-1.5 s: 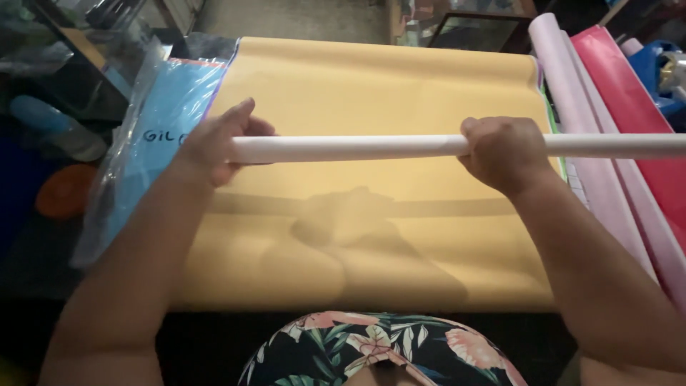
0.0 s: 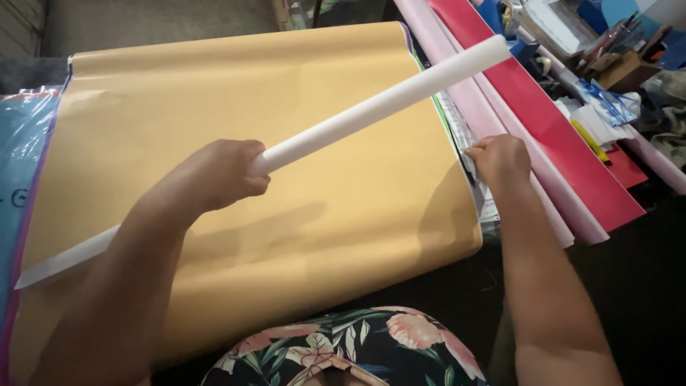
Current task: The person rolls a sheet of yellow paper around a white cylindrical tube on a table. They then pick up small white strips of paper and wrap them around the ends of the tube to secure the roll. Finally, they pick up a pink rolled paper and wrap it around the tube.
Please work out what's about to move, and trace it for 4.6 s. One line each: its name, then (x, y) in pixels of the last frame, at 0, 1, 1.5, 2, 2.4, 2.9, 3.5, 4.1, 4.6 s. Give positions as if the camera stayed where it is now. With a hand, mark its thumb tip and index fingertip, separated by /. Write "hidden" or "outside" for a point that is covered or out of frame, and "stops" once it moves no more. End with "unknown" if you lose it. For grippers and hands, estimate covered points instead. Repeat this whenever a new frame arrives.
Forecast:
white rolled paper tube: (268, 161) (260, 157) (285, 158) (290, 158) (294, 156) (290, 152) (309, 163) (321, 147) (316, 152)
small white paper strip: (469, 161) (404, 128) (340, 171) (315, 168) (315, 168) (309, 168) (308, 164) (325, 144) (320, 150)
left hand: (264, 195)/(261, 172) (254, 185)/(244, 167) (265, 168)/(262, 116) (268, 173)/(279, 122) (285, 182)/(290, 156) (293, 184)/(297, 173) (307, 171)/(289, 204) (323, 179)/(316, 160) (318, 174)/(311, 171)
right hand: (470, 150)/(473, 150) (411, 138)/(415, 136) (338, 156)/(342, 162) (321, 165)/(326, 172) (314, 173)/(321, 174) (305, 170)/(313, 163) (308, 178)/(310, 151) (323, 153)/(340, 148) (326, 165)/(332, 167)

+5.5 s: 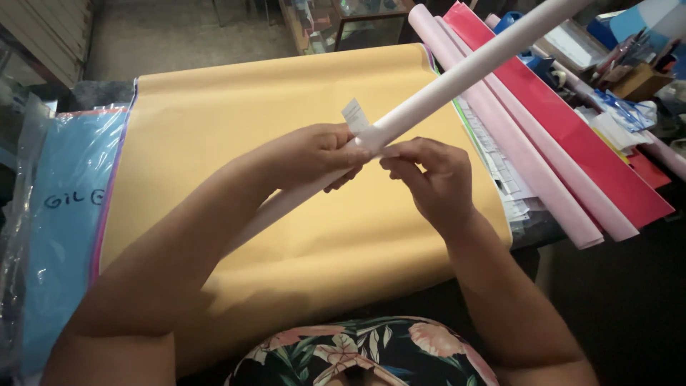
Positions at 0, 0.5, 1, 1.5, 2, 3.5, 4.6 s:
white rolled paper tube: (367, 143) (374, 140) (373, 150) (360, 164) (363, 158) (382, 140) (385, 137)
small white paper strip: (361, 127) (366, 131) (355, 130) (366, 162) (365, 156) (383, 142) (387, 140)
left hand: (368, 156)/(353, 175) (374, 141)/(355, 175) (375, 145)/(356, 181) (355, 166)/(350, 183) (370, 168)/(362, 181) (385, 156)/(375, 169) (393, 151)/(374, 166)
right hand: (380, 160)/(383, 154) (373, 142)/(394, 142) (366, 131)/(358, 111) (372, 158)/(374, 167) (383, 167)/(373, 162) (558, 90)/(562, 93) (548, 118)/(552, 111)

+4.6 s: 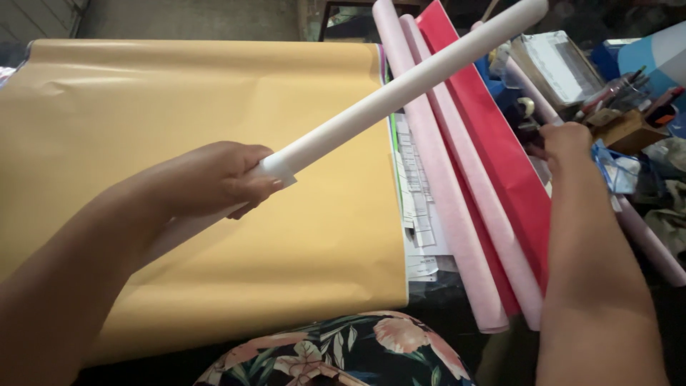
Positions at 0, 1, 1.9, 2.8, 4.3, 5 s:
white rolled paper tube: (277, 168) (266, 140) (193, 142) (192, 167) (604, 175) (342, 198)
small white paper strip: (280, 172) (268, 141) (227, 135) (219, 162) (614, 180) (580, 155)
left hand: (282, 186)/(258, 201) (288, 154)/(275, 170) (264, 151)/(261, 168) (254, 174)/(261, 190) (231, 275)/(235, 245) (239, 266)/(235, 238)
right hand: (540, 153)/(547, 145) (334, 162)/(335, 160) (277, 143)/(296, 149) (362, 141)/(379, 141) (592, 180)/(623, 167) (489, 198)/(509, 165)

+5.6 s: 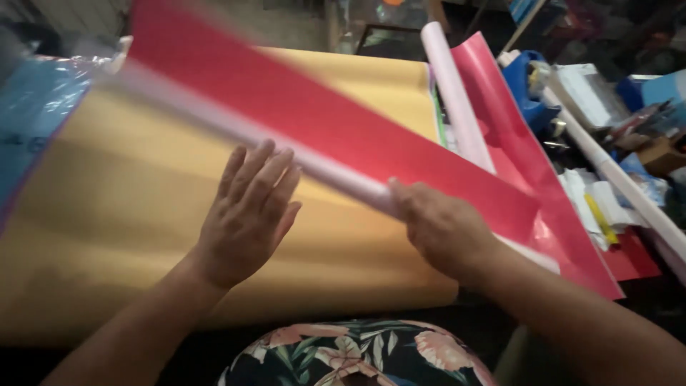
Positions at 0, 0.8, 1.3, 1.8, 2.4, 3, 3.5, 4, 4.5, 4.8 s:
rolled red paper with pink back: (332, 161) (190, 180) (187, 175) (190, 158) (181, 158) (160, 118) (160, 124) (176, 128) (189, 141) (196, 162)
left hand: (298, 204)/(299, 168) (189, 192)/(197, 175) (180, 180)/(187, 168) (177, 167)/(185, 151) (211, 172)/(218, 151) (149, 124)/(149, 110) (145, 108)/(142, 117) (157, 112)/(152, 122) (165, 134)/(164, 139) (171, 181)/(177, 180)
right hand: (412, 215)/(408, 192) (353, 191)/(355, 178) (342, 179)/(345, 163) (332, 171)/(338, 160) (305, 181)/(309, 168) (417, 129)/(412, 138) (406, 143)/(392, 152) (409, 177)/(392, 175) (417, 181)/(402, 181) (427, 162)/(416, 161)

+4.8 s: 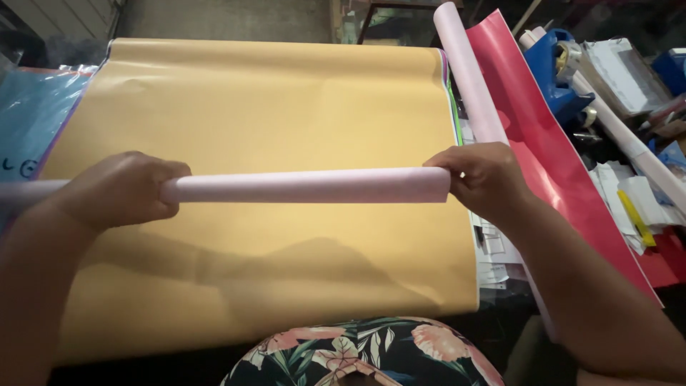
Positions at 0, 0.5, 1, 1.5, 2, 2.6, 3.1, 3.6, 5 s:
rolled red paper with pink back: (184, 190) (187, 194) (186, 193) (181, 198) (183, 193) (185, 189) (187, 194) (185, 187) (188, 164)
left hand: (165, 200)/(171, 198) (158, 208)/(163, 207) (161, 203)/(172, 197) (152, 217)/(162, 216) (159, 210)/(162, 209) (163, 205)/(168, 203) (161, 204)/(166, 204) (159, 192)/(161, 189) (150, 128)/(157, 140)
right hand: (441, 170)/(429, 170) (460, 169)/(454, 168) (467, 178)/(460, 166) (483, 162)/(503, 151) (492, 160)/(498, 142) (485, 161)/(492, 149) (469, 165)/(471, 154) (476, 192)/(471, 181) (462, 203)/(465, 211)

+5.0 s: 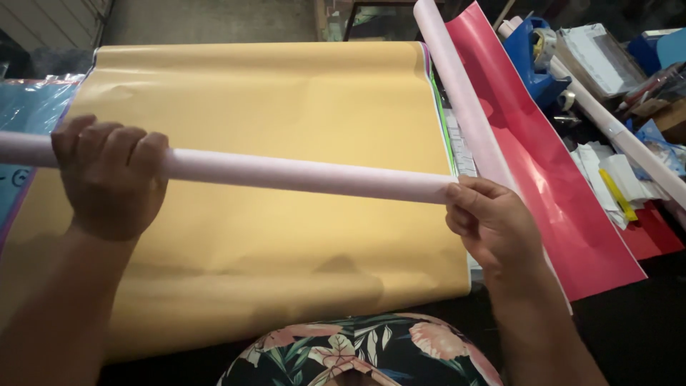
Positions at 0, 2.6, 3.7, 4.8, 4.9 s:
rolled red paper with pink back: (182, 164) (256, 138) (205, 130) (202, 124) (208, 131)
left hand: (143, 132)/(151, 143) (205, 113)/(213, 118) (173, 96)/(182, 106) (175, 98)/(188, 107) (165, 102)/(182, 104)
right hand: (450, 188)/(453, 196) (410, 204)/(399, 193) (490, 246)/(487, 264) (409, 176)/(401, 176) (413, 177)/(407, 174)

